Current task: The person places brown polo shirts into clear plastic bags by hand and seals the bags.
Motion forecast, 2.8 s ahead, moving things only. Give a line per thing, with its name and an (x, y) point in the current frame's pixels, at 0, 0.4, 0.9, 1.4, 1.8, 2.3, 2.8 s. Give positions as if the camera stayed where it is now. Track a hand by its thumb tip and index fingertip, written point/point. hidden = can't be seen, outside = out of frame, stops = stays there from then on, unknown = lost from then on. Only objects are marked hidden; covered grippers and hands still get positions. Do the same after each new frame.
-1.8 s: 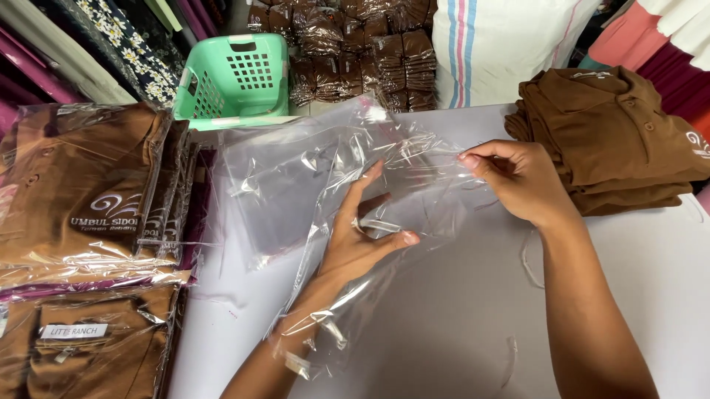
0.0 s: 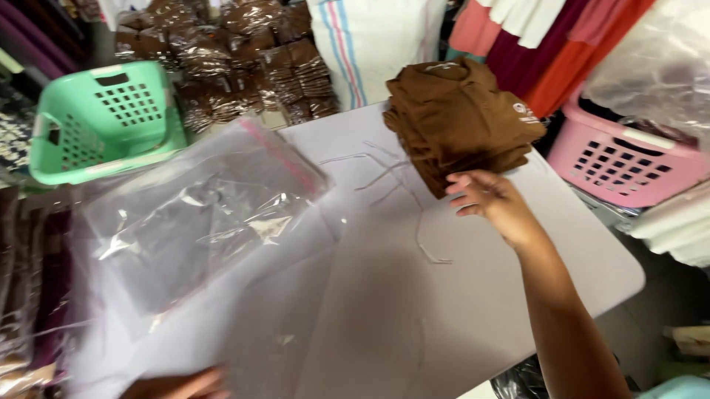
folded brown polo shirt: (466, 111) (466, 111) (472, 108) (476, 105) (477, 106) (490, 114) (474, 158)
left hand: (275, 396)/(263, 349) (442, 122)/(419, 147) (454, 108)/(419, 123) (457, 81)/(433, 100) (454, 84)/(417, 93) (459, 91)/(441, 105) (444, 138)/(430, 143)
right hand: (463, 178)/(454, 177) (560, 133)/(535, 145) (535, 106)/(534, 116) (528, 83)/(527, 99) (514, 94)/(518, 100) (543, 60)/(520, 82) (557, 97)/(513, 102)

